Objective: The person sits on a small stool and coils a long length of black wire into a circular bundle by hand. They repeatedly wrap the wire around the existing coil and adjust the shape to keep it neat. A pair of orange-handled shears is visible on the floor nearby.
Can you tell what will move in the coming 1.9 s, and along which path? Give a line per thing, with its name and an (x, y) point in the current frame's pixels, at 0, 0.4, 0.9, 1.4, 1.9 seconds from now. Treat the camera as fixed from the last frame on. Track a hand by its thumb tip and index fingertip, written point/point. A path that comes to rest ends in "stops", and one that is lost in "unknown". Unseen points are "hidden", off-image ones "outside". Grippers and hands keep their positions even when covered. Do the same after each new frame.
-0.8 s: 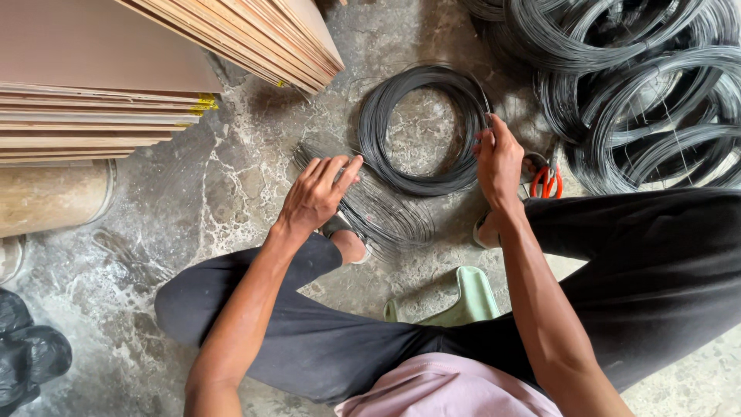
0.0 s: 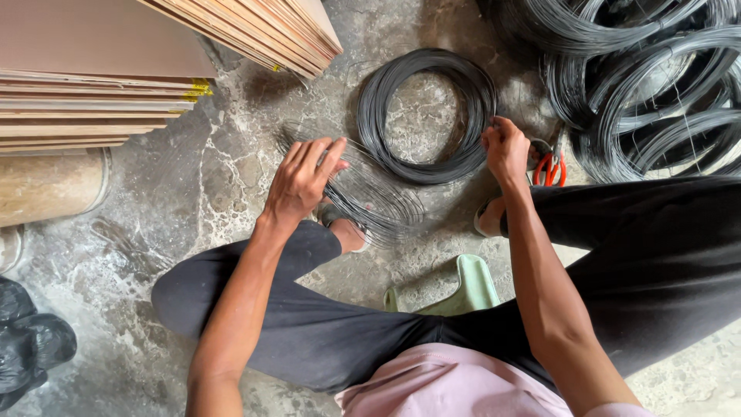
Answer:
small looped bundle of thin black wire: (352, 188) (349, 186) (348, 190) (355, 190) (364, 198)
loose strand of black wire: (494, 110) (498, 137) (457, 168) (491, 127) (492, 130)
left hand: (348, 164)/(345, 139) (341, 161)/(333, 133) (336, 165)/(329, 131) (363, 178)/(348, 140) (364, 190)/(351, 147)
right hand: (487, 127)/(489, 120) (493, 141)/(510, 146) (445, 190)/(441, 200) (476, 137)/(476, 137) (485, 140)/(484, 137)

